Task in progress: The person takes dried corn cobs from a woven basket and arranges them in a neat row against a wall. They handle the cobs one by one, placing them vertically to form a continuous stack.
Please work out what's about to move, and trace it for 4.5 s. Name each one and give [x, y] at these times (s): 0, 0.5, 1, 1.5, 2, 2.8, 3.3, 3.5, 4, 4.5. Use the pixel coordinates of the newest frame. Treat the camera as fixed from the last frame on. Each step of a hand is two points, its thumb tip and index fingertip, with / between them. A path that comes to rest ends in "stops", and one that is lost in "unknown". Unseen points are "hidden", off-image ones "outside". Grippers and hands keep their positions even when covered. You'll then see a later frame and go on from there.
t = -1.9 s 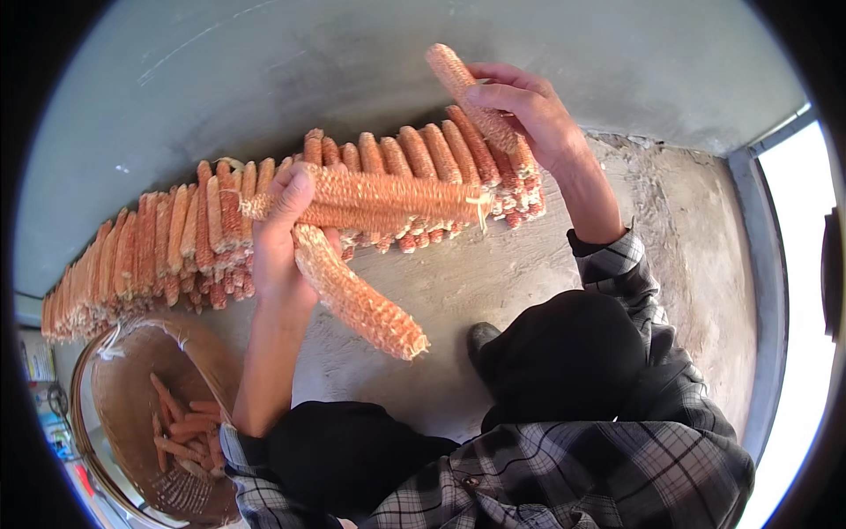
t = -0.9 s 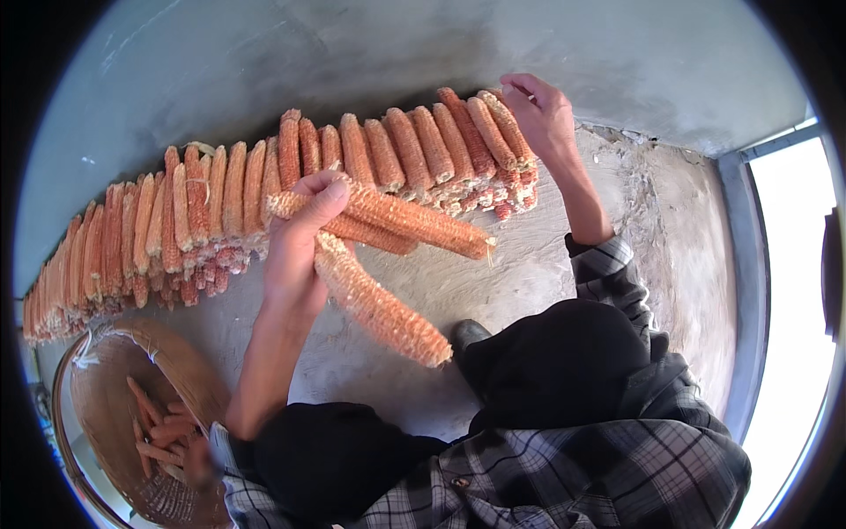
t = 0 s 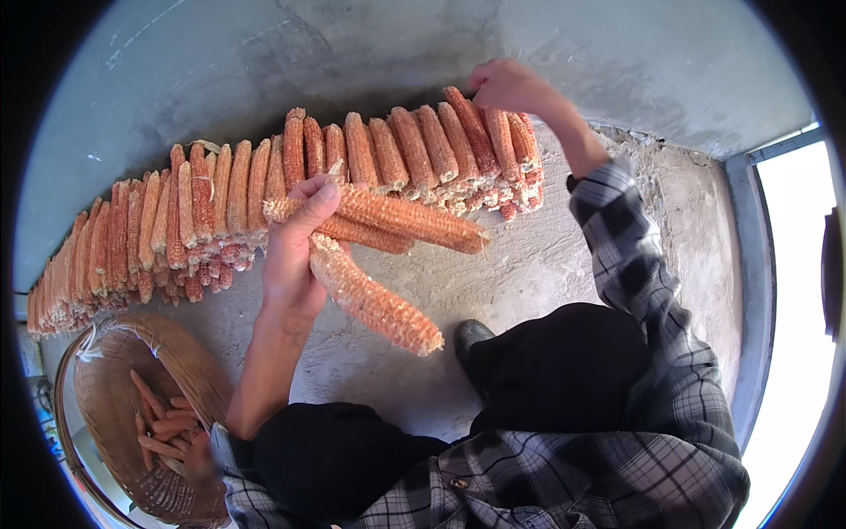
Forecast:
pale orange corn cob: [502, 143] [495, 122] [487, 134] stops
long orange corn cob: [410, 220] [413, 218] [422, 218] [420, 207] [483, 119] [467, 145] [469, 132] stops
slim orange corn cob: [344, 227] [344, 228] [353, 228] [347, 224] [331, 230] [342, 236] [376, 185] [453, 123] [448, 127] [449, 140]
thick pale pink corn cob: [374, 299] [380, 298] [388, 300] [396, 284] [372, 277] [383, 296] [388, 301] [387, 296] [387, 294] [379, 206]
left hand: [324, 184]/[334, 178] [323, 186]/[333, 179] [333, 180]/[345, 175] [326, 182]/[340, 172] [307, 192]/[323, 187] [320, 203]/[340, 192] [318, 196]/[325, 181] [318, 201]/[328, 188] [325, 214]/[338, 201] [317, 213]/[334, 209]
right hand: [479, 98]/[471, 81] [496, 103]/[506, 103] [483, 121]/[484, 123] [428, 220]/[412, 191] [468, 114]/[478, 102] [433, 120]/[443, 105] [399, 208]/[398, 197] [448, 128]/[457, 105] [438, 136]/[449, 120] [366, 238]/[361, 231]

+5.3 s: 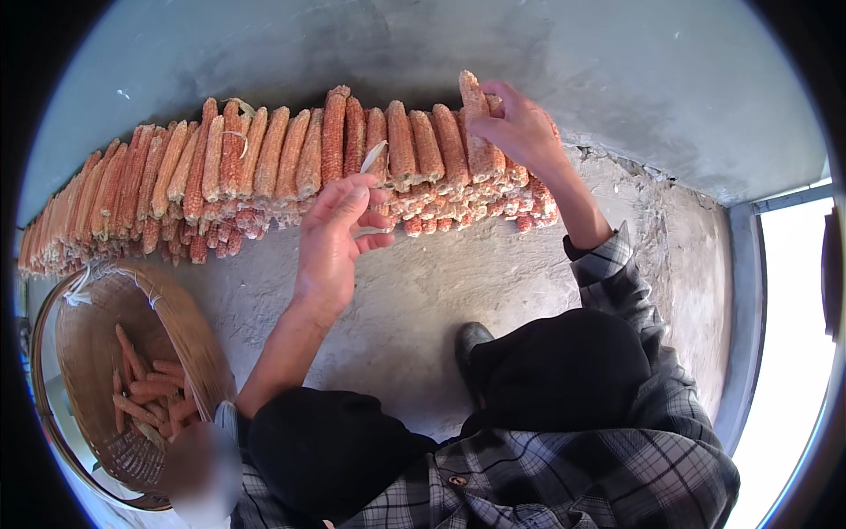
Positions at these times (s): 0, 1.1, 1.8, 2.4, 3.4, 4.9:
thick pale pink corn cob: [477, 126] [474, 145] stops
left hand: [358, 189]/[372, 182] [363, 202]/[377, 192] [334, 222]/[349, 215] [346, 224]/[360, 218] [351, 241]/[367, 229] [161, 384]/[159, 391]
right hand: [476, 122]/[488, 90] [453, 143]/[461, 114] [538, 136]/[547, 121] [543, 135]/[542, 129] [544, 222]/[570, 173] [379, 224]/[308, 197]

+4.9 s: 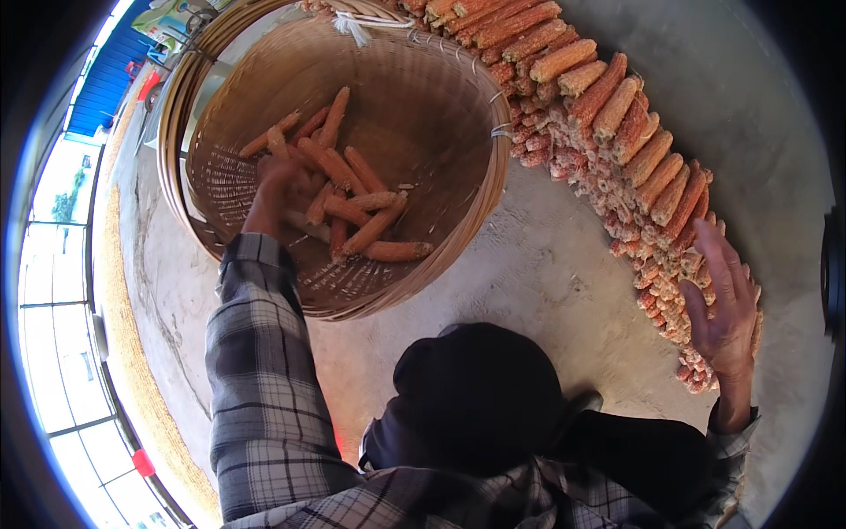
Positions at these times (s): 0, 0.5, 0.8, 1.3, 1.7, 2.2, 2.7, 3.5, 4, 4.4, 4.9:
orange corn cob: hidden hidden hidden hidden [530, 63] [782, 313] [769, 291] [749, 286] [746, 273] [753, 278] [753, 278]
pale flaky corn cob: hidden hidden [343, 134] [363, 121] [451, 81] [708, 231] [695, 235] [667, 245] [653, 244] [664, 253] [674, 273]
greyish yellow corn cob: hidden hidden hidden [350, 182] [419, 174] [660, 274] [658, 283] [636, 292] [626, 287] [633, 297] [631, 304]
left hand: [316, 156]/[302, 158] [330, 131]/[324, 141] [362, 130]/[366, 140] [378, 122]/[371, 122] [475, 105]/[511, 71] [725, 280]/[722, 244] [723, 225]/[717, 238] [690, 229]/[689, 242] [674, 231]/[674, 242] [690, 236]/[687, 252] [698, 276]/[691, 274]
right hand: [698, 283]/[707, 228] [621, 249]/[590, 209] [591, 277]/[552, 236] [565, 315]/[530, 280] [631, 260]/[637, 202] [751, 250]/[774, 226] [744, 266]/[756, 271] [703, 302]/[720, 262] [703, 300]/[717, 259] [710, 287]/[723, 252] [710, 263]/[696, 237]

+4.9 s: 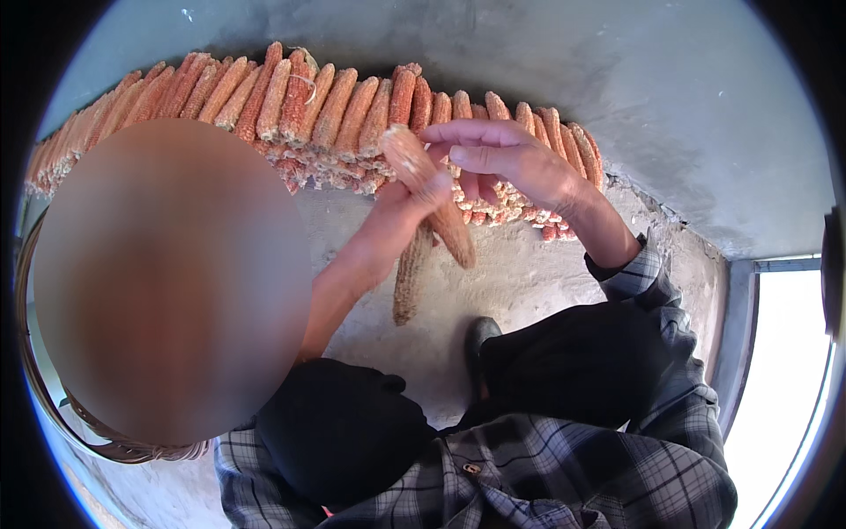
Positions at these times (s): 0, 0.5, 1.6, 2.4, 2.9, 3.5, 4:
pale flaky corn cob: [428, 196] [515, 69] hidden hidden hidden hidden hidden
greyish yellow corn cob: [411, 264] [387, 244] [394, 204] [353, 234] [371, 223] [385, 221] [325, 242]
red corn cob: hidden hidden [130, 312] [130, 312] [130, 312] [128, 301] [116, 268]
left hand: [454, 176]/[460, 175] [426, 166]/[425, 157] [407, 115]/[413, 97] [117, 319]/[111, 316] [142, 340]/[131, 340] [138, 324]/[121, 324] [130, 294]/[134, 296]
right hand: [450, 153]/[427, 140] [523, 81]/[528, 57] [409, 212]/[410, 181] [366, 277]/[353, 260] [380, 256]/[371, 244] [390, 253]/[385, 240] [354, 272]/[338, 260]

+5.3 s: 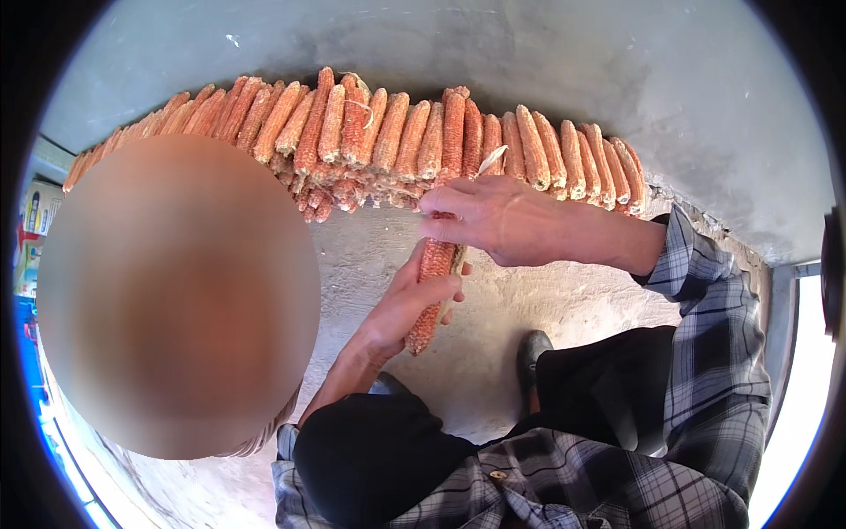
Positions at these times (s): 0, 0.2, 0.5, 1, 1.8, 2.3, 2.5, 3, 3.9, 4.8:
greyish yellow corn cob: [457, 259] [452, 268] [417, 278] [417, 273] [421, 279] [417, 271] [426, 264] [445, 182] [468, 146] [475, 140]
red corn cob: [431, 284] [426, 285] [416, 195] [507, 128] [509, 141] [499, 139] hidden hidden [502, 156] [502, 156]
left hand: [455, 273]/[457, 245] [403, 247]/[449, 236] [363, 225]/[423, 210] [391, 232]/[415, 212] [414, 248]/[420, 216] [406, 253]/[407, 208] [413, 250]/[414, 206] [381, 229]/[408, 198] [392, 240]/[422, 221] [393, 243]/[420, 228]
right hand: [472, 235]/[436, 230] [467, 227]/[439, 217] [473, 191]/[460, 168] [504, 128]/[510, 133] [505, 130]/[513, 125] [495, 114]/[502, 99] [471, 132]/[457, 115] [471, 155]/[448, 149] [493, 131]/[462, 131] [457, 113]/[453, 84]

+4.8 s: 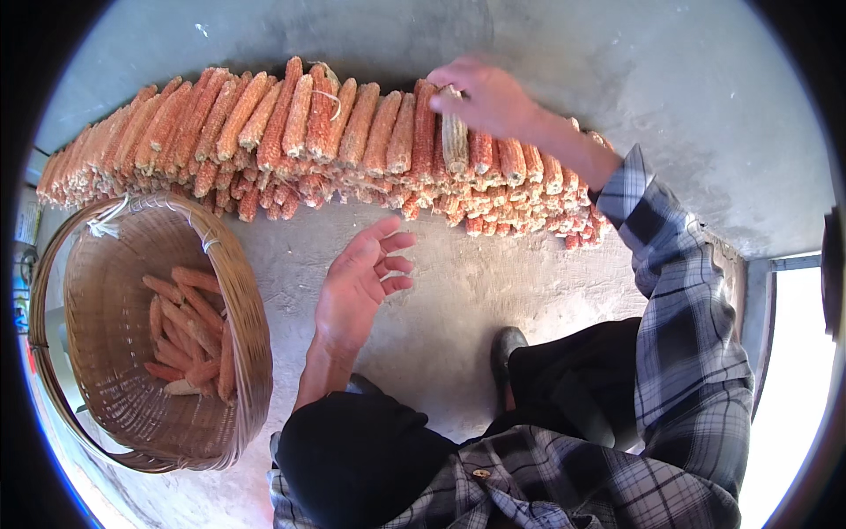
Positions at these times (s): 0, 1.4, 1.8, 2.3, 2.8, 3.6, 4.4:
salmon orange corn cob: hidden hidden hidden hidden hidden [375, 113] [468, 126]
bunch of orange corn cobs: hidden hidden hidden [146, 305] [220, 320] [306, 138] [365, 201]
left hand: [366, 240]/[394, 224] [155, 291]/[160, 287] [216, 283]/[190, 279] [159, 283]/[162, 288] [237, 308]/[227, 300] [289, 78]/[306, 69] [340, 159]/[345, 149]
right hand: [435, 104]/[432, 74] [403, 143]/[382, 100] [409, 155]/[373, 124] [405, 158]/[366, 129] [406, 163]/[366, 132] [406, 119]/[375, 69] [473, 76]/[469, 80]

